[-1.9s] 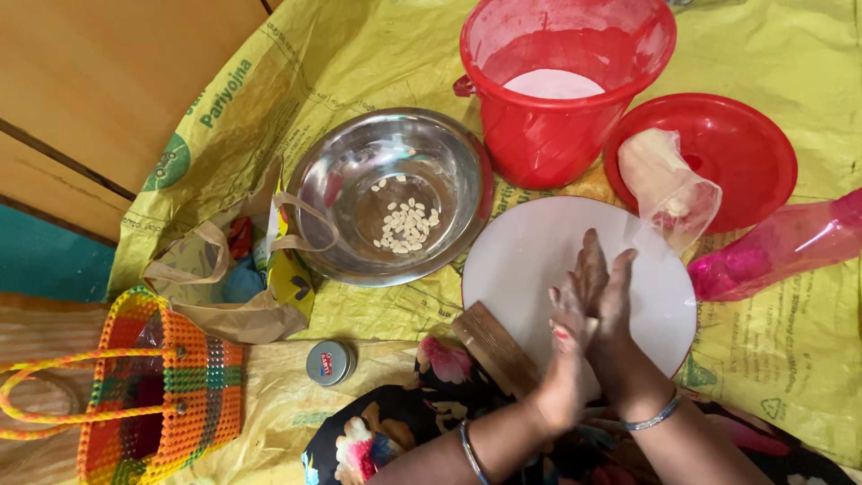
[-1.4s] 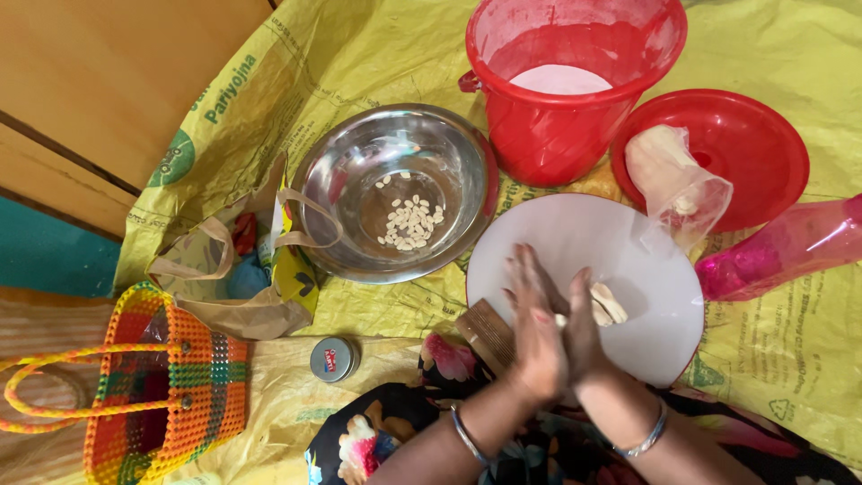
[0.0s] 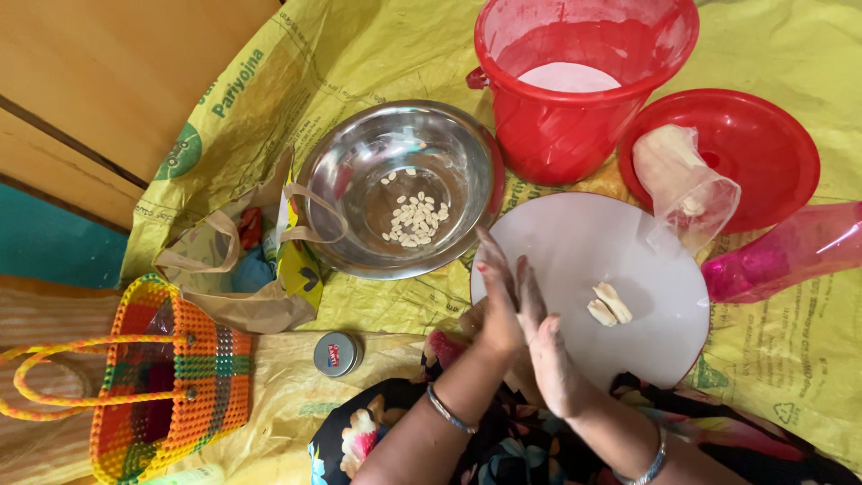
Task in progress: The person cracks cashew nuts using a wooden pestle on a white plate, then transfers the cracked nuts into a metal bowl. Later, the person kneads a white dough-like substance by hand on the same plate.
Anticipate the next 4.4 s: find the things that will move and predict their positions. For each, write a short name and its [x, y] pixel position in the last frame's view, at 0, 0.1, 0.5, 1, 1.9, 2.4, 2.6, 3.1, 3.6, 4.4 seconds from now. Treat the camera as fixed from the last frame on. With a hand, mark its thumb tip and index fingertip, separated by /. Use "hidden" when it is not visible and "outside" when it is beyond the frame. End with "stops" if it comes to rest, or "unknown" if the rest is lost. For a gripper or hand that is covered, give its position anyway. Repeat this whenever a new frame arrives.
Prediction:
rolled white dough strip: [504, 324] [499, 324] [611, 318] [585, 314] [558, 315] [584, 320] [598, 320] [535, 305] [528, 302] [489, 315]
left hand: [498, 275]/[475, 237] [477, 263]/[461, 223] [591, 342]/[588, 285] [576, 332]/[556, 269] [521, 291]/[534, 256] [567, 318]/[564, 278] [598, 347]/[576, 281] [506, 275]/[551, 257] [477, 273]/[548, 244] [502, 289]/[508, 246]
right hand: [557, 321]/[525, 263] [536, 346]/[508, 284] [643, 247]/[606, 243] [595, 256]/[553, 247] [567, 270]/[568, 228] [616, 252]/[587, 233] [626, 255]/[578, 246] [555, 285]/[555, 253] [537, 292]/[551, 240] [513, 330]/[510, 270]

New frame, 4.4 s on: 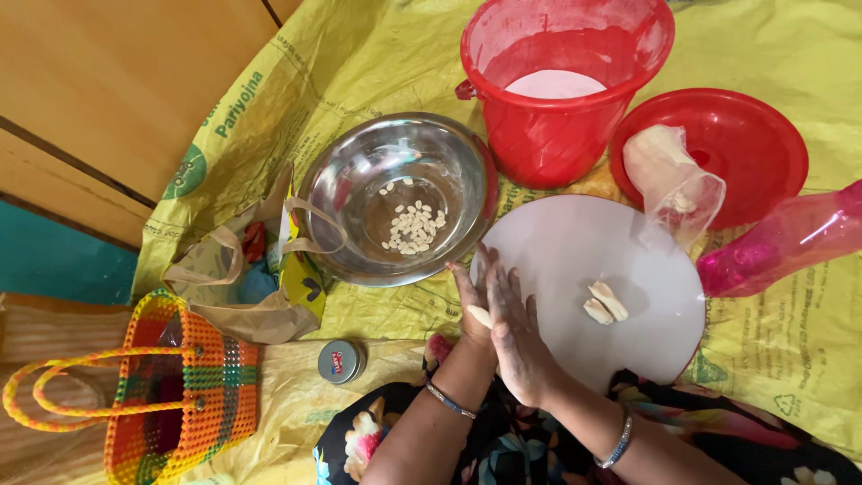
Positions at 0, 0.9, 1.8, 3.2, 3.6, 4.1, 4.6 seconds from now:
rolled white dough strip: [482, 317] [500, 322] hidden hidden [526, 319] [540, 322] [506, 305]
left hand: [496, 292]/[500, 249] [455, 273]/[473, 237] [484, 279]/[515, 247] [527, 295]/[523, 257] [488, 275]/[507, 256] [473, 271]/[571, 253] [462, 274]/[530, 251]
right hand: [501, 328]/[500, 271] [517, 326]/[510, 261] [528, 325]/[516, 253] [586, 270]/[544, 253] [556, 289]/[518, 263] [619, 241]/[579, 221] [519, 313]/[527, 257]

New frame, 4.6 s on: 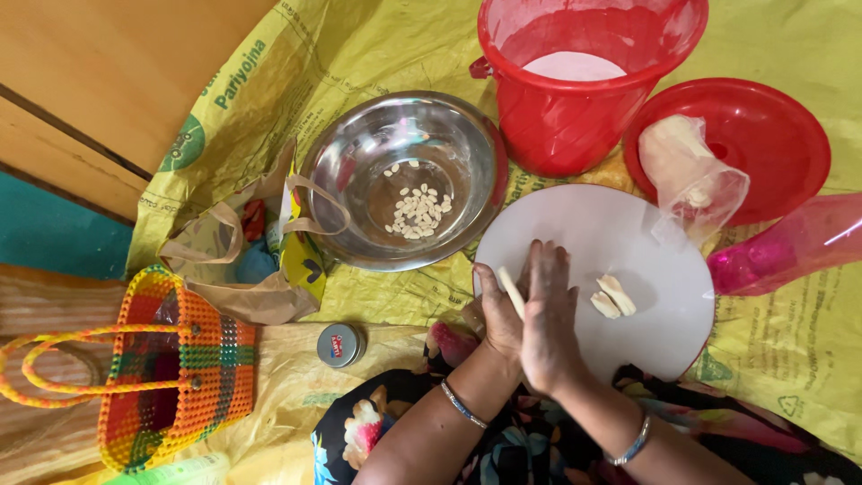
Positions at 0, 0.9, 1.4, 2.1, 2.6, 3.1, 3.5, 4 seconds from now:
rolled white dough strip: [516, 298] [545, 297] [514, 268] [525, 264] [549, 273] [527, 289] [519, 260] hidden
left hand: [471, 265]/[541, 243] [536, 263]/[562, 264] [518, 260]/[519, 249] [514, 246]/[516, 243] [543, 278]/[547, 271] [533, 264]/[543, 264] [445, 239]/[509, 220] [451, 251]/[521, 226]
right hand: [531, 307]/[539, 250] [583, 266]/[593, 242] [601, 295]/[609, 270] [551, 273]/[554, 263] [549, 280]/[546, 266] [559, 277]/[556, 272] [507, 301]/[506, 289] [493, 339]/[483, 274]

